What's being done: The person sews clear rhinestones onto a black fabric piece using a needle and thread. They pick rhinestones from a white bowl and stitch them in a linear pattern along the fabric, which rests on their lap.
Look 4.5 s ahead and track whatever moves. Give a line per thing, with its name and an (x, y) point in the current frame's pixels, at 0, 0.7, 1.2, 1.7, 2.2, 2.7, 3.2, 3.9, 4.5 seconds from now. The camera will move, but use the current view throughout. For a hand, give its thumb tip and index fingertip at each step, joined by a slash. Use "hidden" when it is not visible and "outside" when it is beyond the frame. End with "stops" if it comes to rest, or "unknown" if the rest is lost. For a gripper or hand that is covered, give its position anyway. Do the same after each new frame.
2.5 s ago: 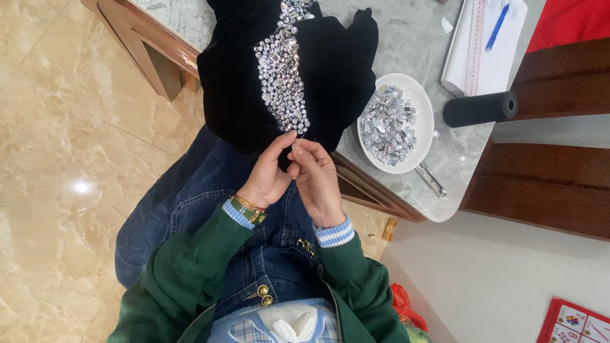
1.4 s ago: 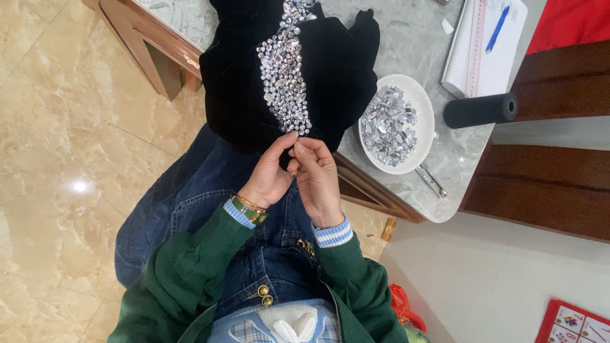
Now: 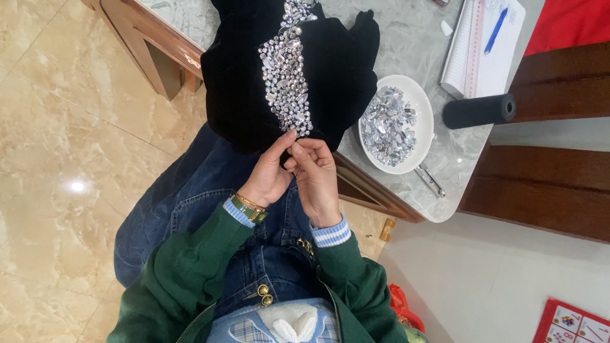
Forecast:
sewing needle with thread: hidden (310, 127) (306, 127) (297, 135) (315, 134) (316, 133) (316, 135) (312, 149) hidden
left hand: (299, 131)/(302, 145) (297, 128)/(301, 145) (289, 132)/(297, 134) (283, 123)/(291, 130) (295, 136)/(304, 151) (297, 140)/(306, 146) (298, 142)/(307, 144) (297, 142)/(304, 148) (289, 136)/(303, 143)
right hand: (295, 146)/(299, 143) (304, 152)/(313, 151) (313, 127)/(311, 124) (325, 148)/(324, 137) (310, 175)/(300, 170) (303, 146)/(304, 149) (309, 143)/(303, 149) (303, 155)/(303, 162) (301, 187)/(314, 172)

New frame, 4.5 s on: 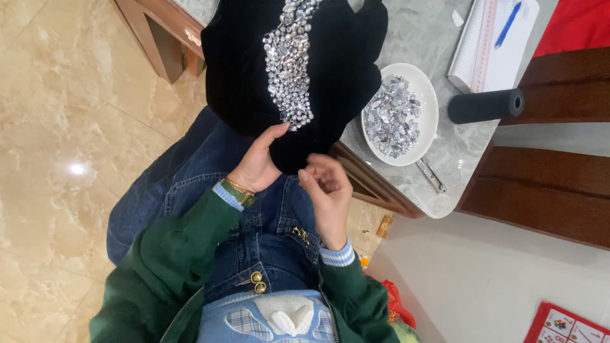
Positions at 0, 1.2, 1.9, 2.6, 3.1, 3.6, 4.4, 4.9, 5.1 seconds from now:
black fabric with rhinestones: (292, 72) (289, 88) stops
left hand: (288, 119)/(303, 126) (275, 131)/(285, 145) (276, 130)/(283, 149) (277, 133)/(285, 153) (279, 135)/(285, 152) (282, 134)/(284, 149) (288, 134)/(286, 150) stops
right hand: (299, 172)/(313, 158) (293, 163)/(291, 150) (294, 157)/(293, 146) (295, 156)/(293, 145) (294, 153)/(292, 143) (293, 151)/(294, 142) stops

